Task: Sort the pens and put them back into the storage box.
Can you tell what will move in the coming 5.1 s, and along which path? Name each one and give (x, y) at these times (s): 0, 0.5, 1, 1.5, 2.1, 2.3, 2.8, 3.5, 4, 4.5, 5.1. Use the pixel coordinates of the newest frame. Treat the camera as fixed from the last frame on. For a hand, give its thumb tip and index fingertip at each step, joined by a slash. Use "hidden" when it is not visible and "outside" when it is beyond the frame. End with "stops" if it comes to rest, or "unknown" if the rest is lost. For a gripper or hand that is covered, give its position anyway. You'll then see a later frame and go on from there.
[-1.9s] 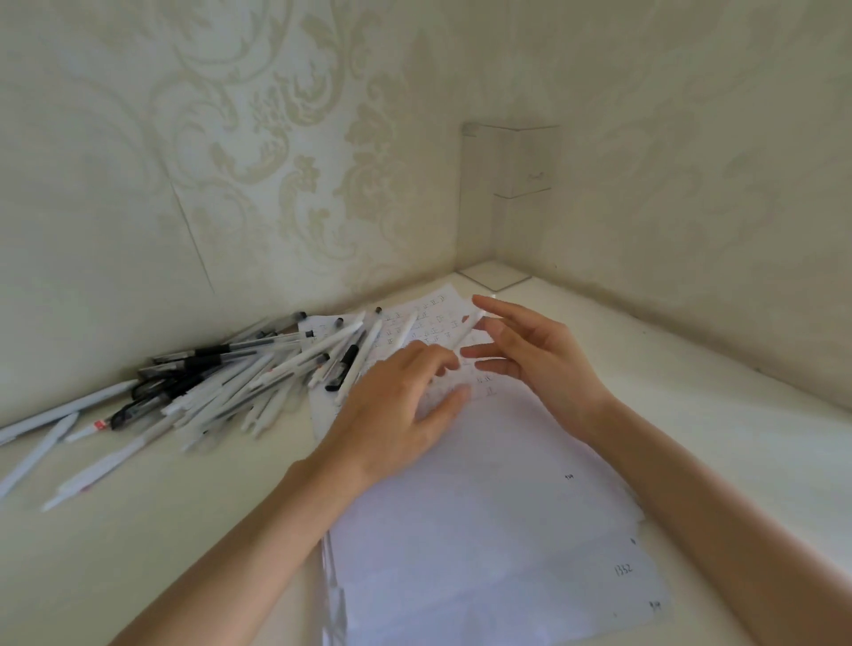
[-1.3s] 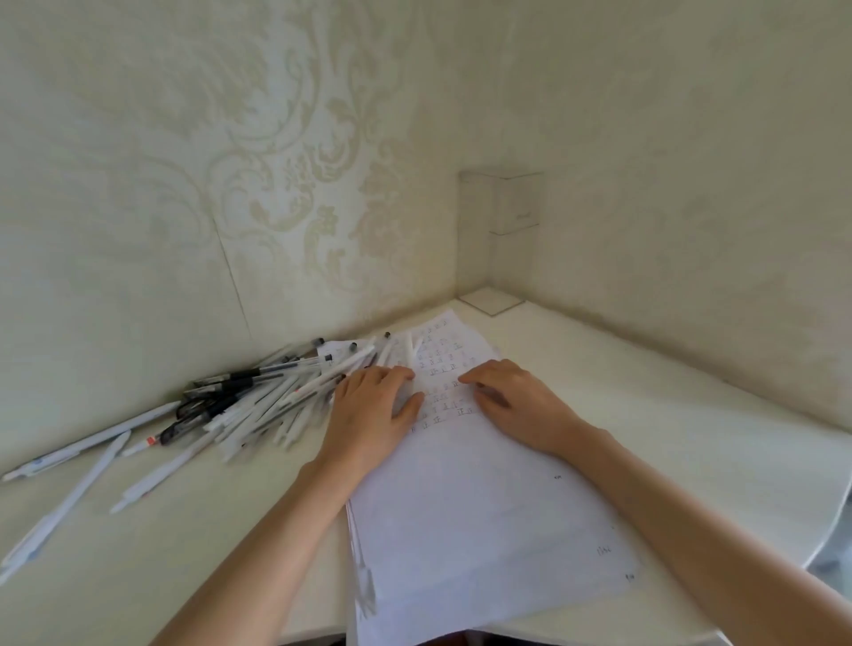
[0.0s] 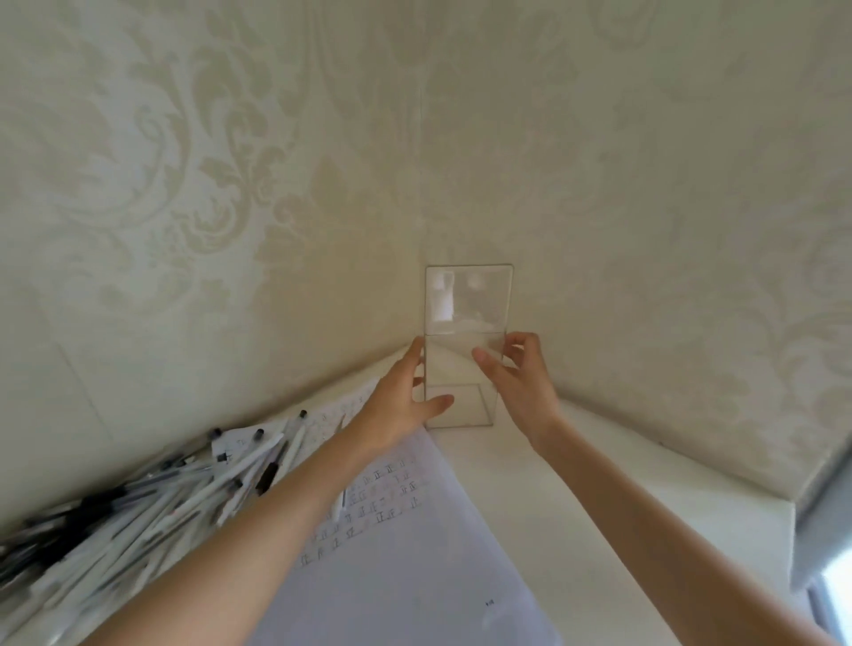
clear lidded storage box: (465, 346) (478, 362) (480, 344) stops
pair of white pens: hidden hidden hidden hidden (320, 467) (320, 467) (300, 475) (322, 474) (516, 200) (470, 405) (470, 405)
white pen with red band: hidden hidden hidden hidden hidden hidden (228, 466) (257, 417) (327, 345) (348, 384) (519, 250)
clear pen with black end: hidden hidden hidden hidden hidden hidden hidden (209, 465) (302, 420) (308, 460) (341, 529)
left hand: (459, 393)/(435, 334) (493, 386)/(458, 330) (495, 384)/(459, 323) (499, 385)/(449, 327) (267, 446)/(269, 435) (230, 483)/(225, 467) (220, 483)/(206, 458) (241, 442)/(242, 455) (315, 354)/(329, 356) (335, 400)/(348, 400) (362, 429)/(342, 455)
right hand: (474, 350)/(496, 342) (498, 318)/(509, 304) (514, 265)/(536, 219) (505, 250)/(522, 198) (406, 418)/(387, 424) (322, 441)/(343, 451) (286, 475)/(310, 474) (319, 490)/(323, 489) (484, 236)/(491, 245) (397, 299)/(408, 336) (519, 231)/(509, 261)

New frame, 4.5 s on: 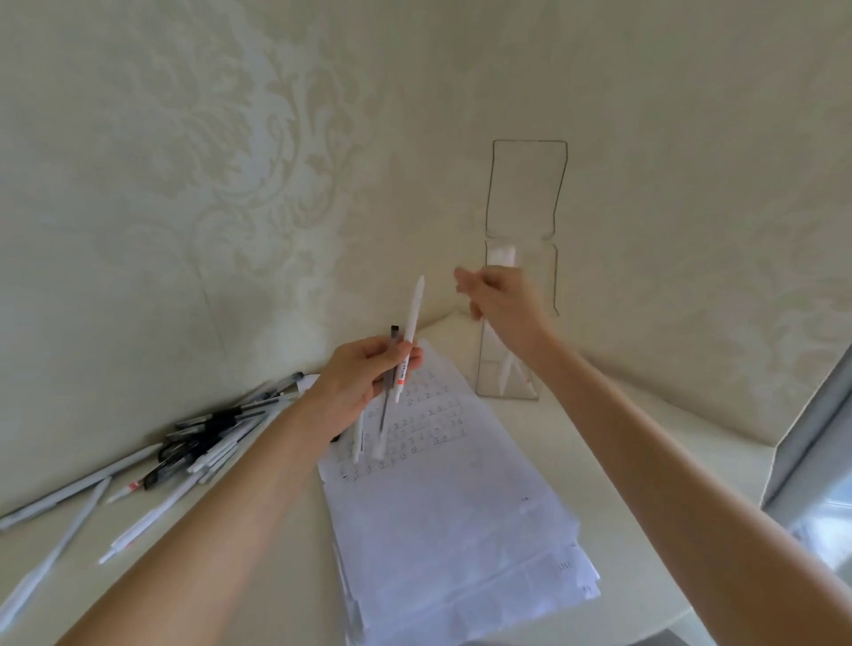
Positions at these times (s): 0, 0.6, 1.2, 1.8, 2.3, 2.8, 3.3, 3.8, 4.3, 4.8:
white pen with red band: (410, 338) (555, 233) (494, 342) stops
clear pen with black end: (387, 389) (409, 446) stops
small bunch of white pens: hidden hidden (359, 416) (373, 398) (333, 401) (385, 385) (421, 370) (486, 295) (560, 265) (523, 348)
white pen: hidden hidden hidden hidden (255, 446) (259, 424) (333, 389) (388, 313) (506, 257) hidden
left hand: (408, 346)/(417, 347) (422, 374)/(406, 393) (310, 402)/(299, 399) (323, 409)/(294, 431) (288, 434)/(247, 437) (282, 406)/(266, 428) (369, 388)/(342, 397) (392, 281)/(406, 291) (510, 243)/(505, 251) (395, 319)/(398, 321)
right hand: (459, 268)/(464, 298) (559, 216)/(549, 240) (374, 389)/(384, 404) (362, 388)/(364, 407) (342, 400)/(341, 404) (359, 385)/(362, 394) (400, 366)/(394, 380) (467, 288)/(468, 324) (544, 263)/(548, 276) (469, 307)/(464, 314)

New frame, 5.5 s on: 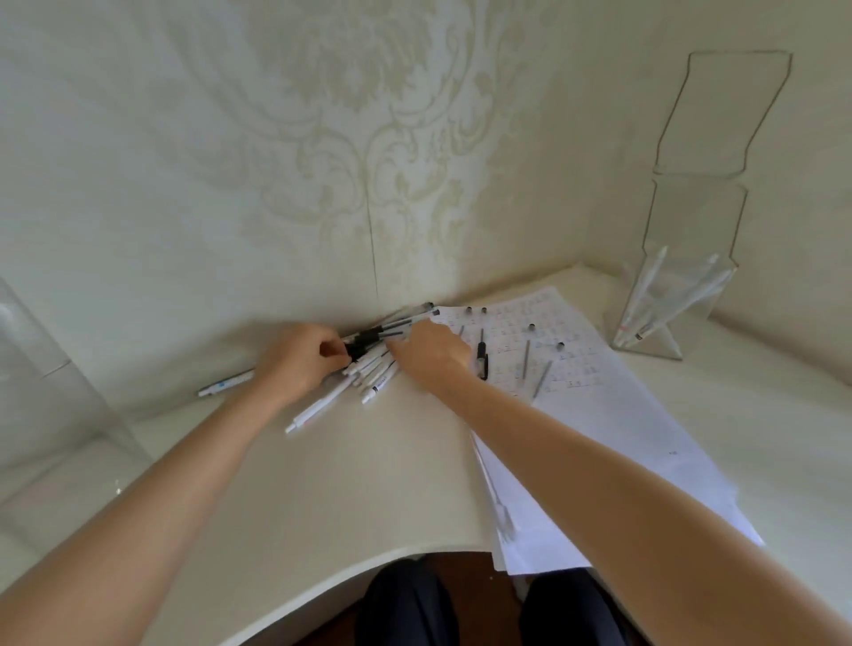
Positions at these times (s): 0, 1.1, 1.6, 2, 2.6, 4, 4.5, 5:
bunch of white pens: (379, 369) (484, 378) (532, 339) (570, 345) (620, 370) (653, 304) stops
pair of white pens with blue label: hidden (404, 359) (422, 290) (498, 319) (553, 358) (668, 157) (668, 243) (668, 243)
left hand: (348, 361)/(347, 363) (405, 361)/(389, 362) (429, 302)/(438, 317) (502, 334)/(509, 349) (556, 357)/(543, 347) (695, 179)/(677, 196) (595, 288)/(590, 288) (415, 349)/(403, 329)
right hand: (397, 339)/(412, 354) (465, 352)/(471, 364) (520, 309)/(519, 332) (552, 314)/(554, 337) (591, 341)/(606, 359) (775, 188)/(767, 215) (718, 260)/(715, 280) (501, 340)/(507, 354)

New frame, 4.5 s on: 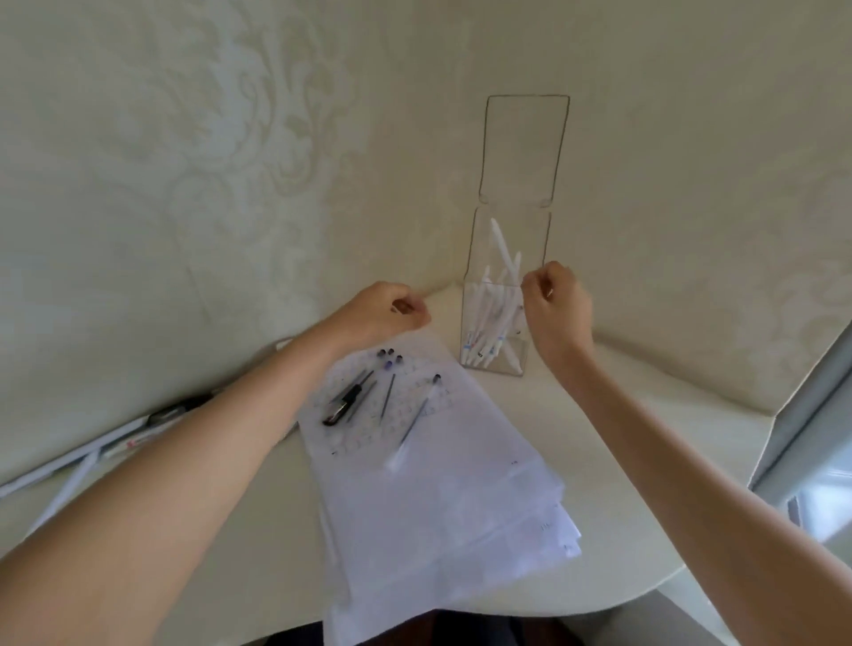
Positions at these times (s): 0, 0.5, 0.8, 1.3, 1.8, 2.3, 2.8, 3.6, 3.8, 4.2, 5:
white retractable pen: (294, 426) (294, 426) (294, 426) (282, 449) (244, 480) (232, 467) (256, 439) (238, 457) (214, 475) (225, 463) (391, 357)
white pens with colored bands: hidden hidden hidden (167, 498) (154, 511) (74, 486) (77, 447) (90, 471) (90, 523) (118, 509) (300, 334)
left hand: (431, 317)/(429, 316) (263, 401)/(252, 379) (208, 423)/(202, 414) (204, 449)/(179, 465) (157, 475)/(139, 496) (61, 513)/(25, 522) (61, 463)/(28, 473) (76, 517)/(24, 518) (79, 546)/(9, 557) (140, 511)/(112, 537) (304, 293)/(332, 314)
right hand: (533, 279)/(531, 298) (350, 379)/(359, 392) (280, 430)/(265, 422) (267, 449)/(259, 445) (227, 441)/(275, 457) (207, 442)/(210, 467) (214, 431)/(202, 437) (194, 452)/(179, 462) (157, 478)/(152, 487) (159, 435)/(171, 456) (354, 343)/(357, 358)

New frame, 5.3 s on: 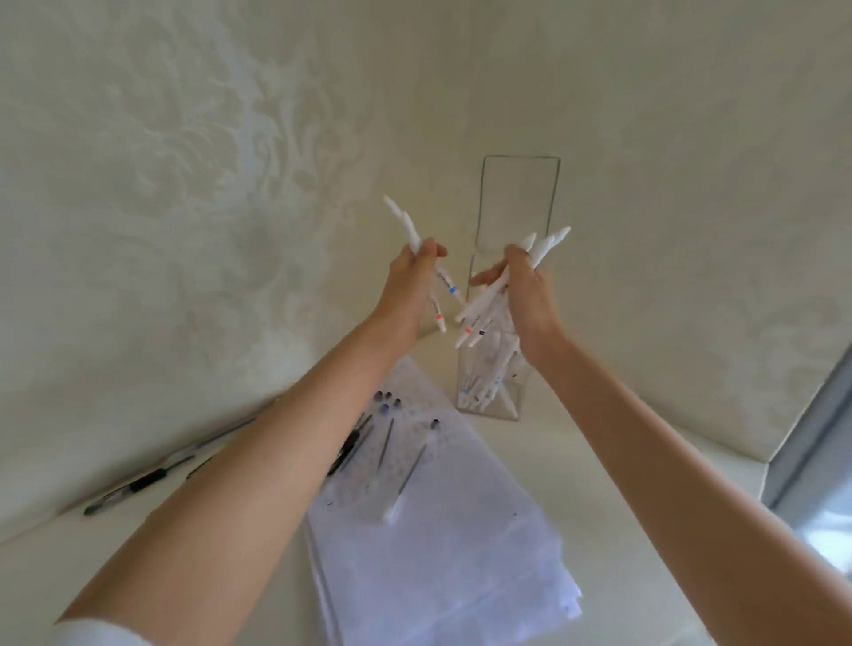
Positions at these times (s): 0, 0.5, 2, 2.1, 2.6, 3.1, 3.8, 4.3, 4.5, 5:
white retractable pen: (509, 285) (504, 352) hidden hidden hidden hidden hidden hidden hidden hidden
white pens with colored bands: (423, 261) (480, 358) stops
bunch of black-capped pens: (153, 477) (153, 477) (153, 477) (153, 477) (153, 477) (220, 481) (214, 473) (204, 501) (275, 472) (281, 401)
bunch of clear and black pens: (370, 437) (370, 437) (370, 437) (370, 437) (370, 437) (358, 433) (381, 433) (414, 434) stops
left hand: (430, 245)/(443, 258) (509, 264)/(488, 271) (433, 324)/(444, 319) (410, 325)/(418, 320) (222, 435)/(202, 418) (271, 473)/(212, 471) (242, 477)/(203, 452) (241, 461)/(234, 468) (308, 435)/(298, 443) (307, 367)/(292, 364)
right hand: (505, 253)/(487, 283) (519, 260)/(535, 271) (531, 277)/(527, 284) (517, 291)/(515, 305) (400, 413)/(435, 391) (321, 441)/(357, 404) (342, 466)/(348, 427) (376, 462)/(369, 431) (399, 459)/(395, 430) (395, 456)/(370, 437)

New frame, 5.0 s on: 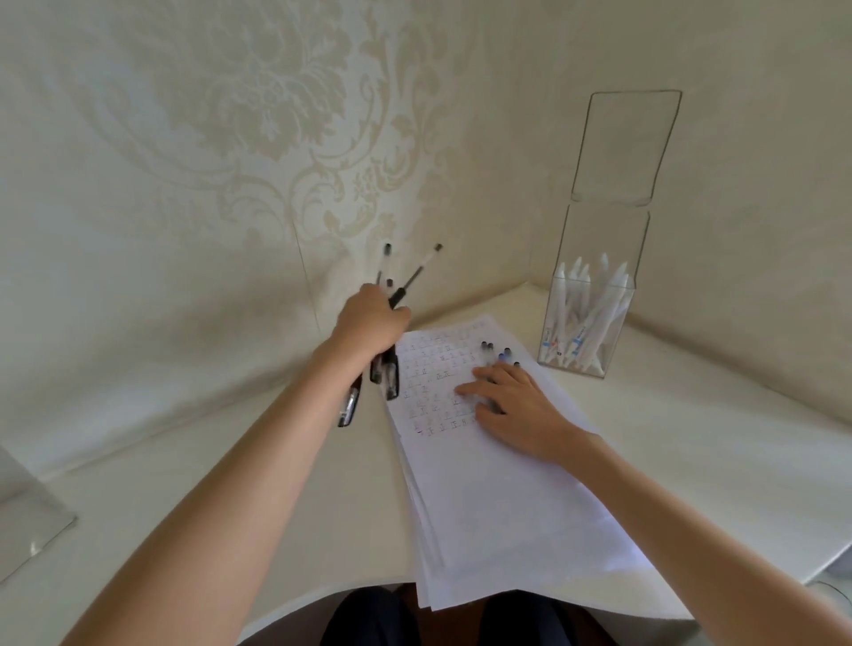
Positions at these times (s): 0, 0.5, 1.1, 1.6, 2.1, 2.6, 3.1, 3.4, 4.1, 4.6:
clear lidded storage box: (24, 513) (24, 513) (24, 513) outside (279, 362) (282, 334) (290, 332) stops
bunch of black-capped pens: (381, 336) (430, 404) (415, 417) (415, 417) (415, 417) (415, 417) (415, 417) (415, 417) (421, 392) (397, 302)
bunch of clear and black pens: (495, 373) (495, 373) (495, 373) (495, 373) (495, 373) (495, 373) (495, 373) (495, 373) (502, 383) (479, 279)
left hand: (399, 309)/(385, 306) (445, 363)/(414, 341) outside (19, 523)/outside (310, 417)/(227, 356) (332, 400)/(248, 333) (333, 400)/(236, 344) (367, 413)/(359, 394) (428, 391)/(431, 405) (413, 273)/(402, 297)
right hand: (477, 399)/(453, 381) (479, 375)/(468, 360) (82, 456)/(82, 423) (8, 472)/(1, 397) (334, 371)/(328, 313) (333, 317)/(317, 224) (339, 266)/(333, 198) (494, 353)/(496, 358) (490, 388)/(500, 385) (463, 271)/(479, 290)

